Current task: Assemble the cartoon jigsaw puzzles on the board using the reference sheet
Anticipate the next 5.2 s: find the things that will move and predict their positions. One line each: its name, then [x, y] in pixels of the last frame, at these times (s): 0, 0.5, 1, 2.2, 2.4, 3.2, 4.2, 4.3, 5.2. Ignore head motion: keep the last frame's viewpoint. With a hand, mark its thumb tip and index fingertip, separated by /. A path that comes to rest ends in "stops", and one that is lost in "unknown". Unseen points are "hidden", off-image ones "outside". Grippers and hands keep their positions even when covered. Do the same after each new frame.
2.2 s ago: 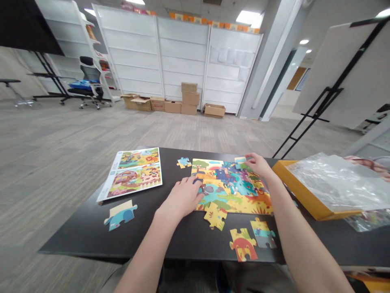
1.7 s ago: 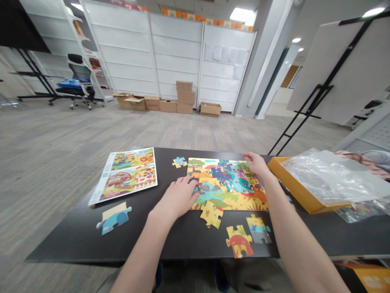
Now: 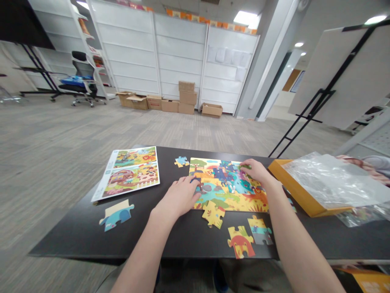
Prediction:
light blue puzzle piece with yellow tabs: [182, 161] [182, 161] [182, 161] [214, 153] [237, 160] [234, 164] [233, 166] [232, 167] [248, 162]
left hand: [199, 192]/[199, 186] [195, 187]/[195, 183] [179, 184]/[180, 179] [188, 184]/[189, 181] [196, 184]/[196, 185] [203, 189]/[203, 189] stops
right hand: [242, 169]/[240, 167] [241, 169]/[240, 167] [227, 160]/[224, 160] [217, 157]/[220, 151] [239, 161]/[243, 156] [238, 164]/[236, 160] [238, 166]/[236, 164] [238, 166]/[235, 164] [253, 160]/[253, 158]

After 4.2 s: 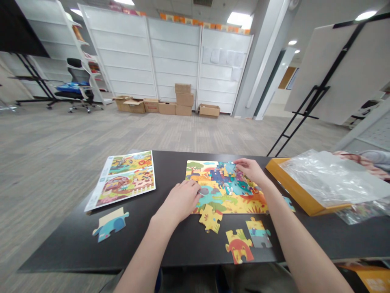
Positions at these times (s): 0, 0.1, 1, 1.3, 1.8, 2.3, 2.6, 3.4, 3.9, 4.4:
light blue puzzle piece with yellow tabs: [230, 168] [229, 168] [245, 162] [240, 175] [236, 177] [236, 176] [235, 175] [228, 172] [216, 173] [218, 173]
right hand: [235, 167]/[233, 165] [235, 167]/[232, 165] [250, 160]/[250, 158] [243, 174]/[244, 173] [239, 175]/[241, 174] [239, 174]/[239, 173] [237, 172]/[239, 171] [230, 168]/[232, 168] [220, 170]/[222, 170] [221, 171]/[223, 169]

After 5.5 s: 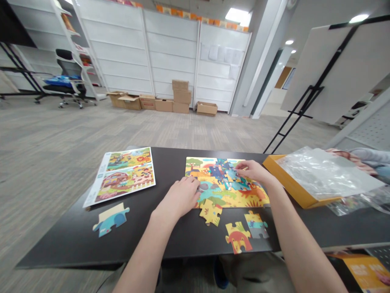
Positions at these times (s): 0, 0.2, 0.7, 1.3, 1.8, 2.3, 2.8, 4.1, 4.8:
light blue puzzle piece with yellow tabs: [232, 173] [232, 175] [232, 175] [232, 175] [232, 175] [232, 175] [232, 173] [219, 181] [218, 180]
light blue patterned puzzle piece: [279, 196] [279, 196] [282, 198] [286, 185] [257, 168] [260, 174] [263, 173] [239, 183] [239, 183]
left hand: [198, 191]/[199, 190] [200, 190]/[199, 189] [201, 191]/[198, 190] [200, 195]/[200, 190] [205, 184]/[204, 183] [228, 179]/[225, 176] [232, 179]/[229, 172] [233, 189]/[228, 186] [233, 188]/[225, 182]
right hand: [237, 172]/[236, 170] [267, 165]/[264, 165] [286, 206]/[275, 190] [284, 184]/[286, 183] [257, 165]/[252, 161] [256, 172]/[254, 168] [258, 171]/[257, 168] [229, 180]/[227, 179] [229, 179]/[227, 177]

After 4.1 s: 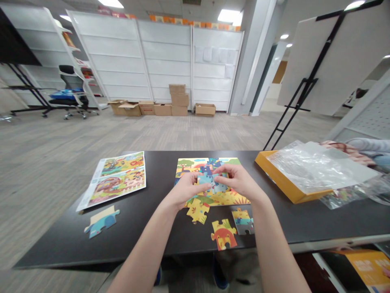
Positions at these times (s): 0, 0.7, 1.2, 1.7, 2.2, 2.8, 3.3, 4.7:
left hand: [217, 187]/[214, 184] [217, 186]/[212, 180] [214, 180]/[210, 174] [210, 174]/[211, 173] [210, 174]/[211, 173] [210, 172]/[211, 168] [209, 171]/[210, 168] [212, 174]/[206, 170]
right hand: [214, 178]/[214, 177] [214, 177]/[214, 176] [228, 160]/[221, 169] [217, 176]/[224, 181] stops

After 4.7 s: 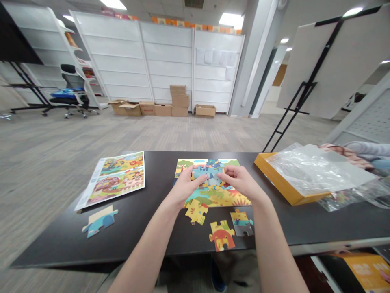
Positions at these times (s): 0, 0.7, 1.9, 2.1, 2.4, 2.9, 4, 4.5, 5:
light blue puzzle piece with yellow tabs: [202, 175] [217, 166] hidden hidden hidden [216, 170] stops
light blue patterned puzzle piece: [214, 176] [227, 169] stops
left hand: [211, 175]/[205, 171] [223, 169]/[216, 164] [230, 177]/[228, 169] [230, 177]/[227, 171] [230, 177]/[231, 172] [212, 162]/[215, 161] [145, 183]/[144, 178] [99, 229]/[104, 214] unknown
right hand: [217, 175]/[222, 180] [243, 178]/[243, 179] [241, 179]/[241, 179] [241, 179]/[241, 180] [240, 180]/[240, 180] [241, 181]/[240, 180] [241, 172]/[240, 174] [231, 165]/[230, 168] [239, 169]/[238, 172]

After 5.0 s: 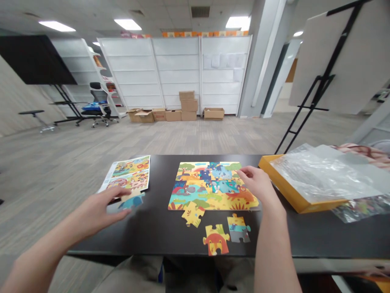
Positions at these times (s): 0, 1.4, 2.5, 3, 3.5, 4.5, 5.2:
yellow, teal and grey puzzle piece: [238, 228] [238, 228] [238, 228] [240, 229] [205, 196] [227, 184] [221, 185]
right hand: [238, 173]/[237, 176] [235, 180]/[235, 182] [247, 175]/[247, 177] [247, 173]/[245, 176] [227, 179]/[226, 182] [229, 179]/[229, 176] [226, 186]/[224, 185]

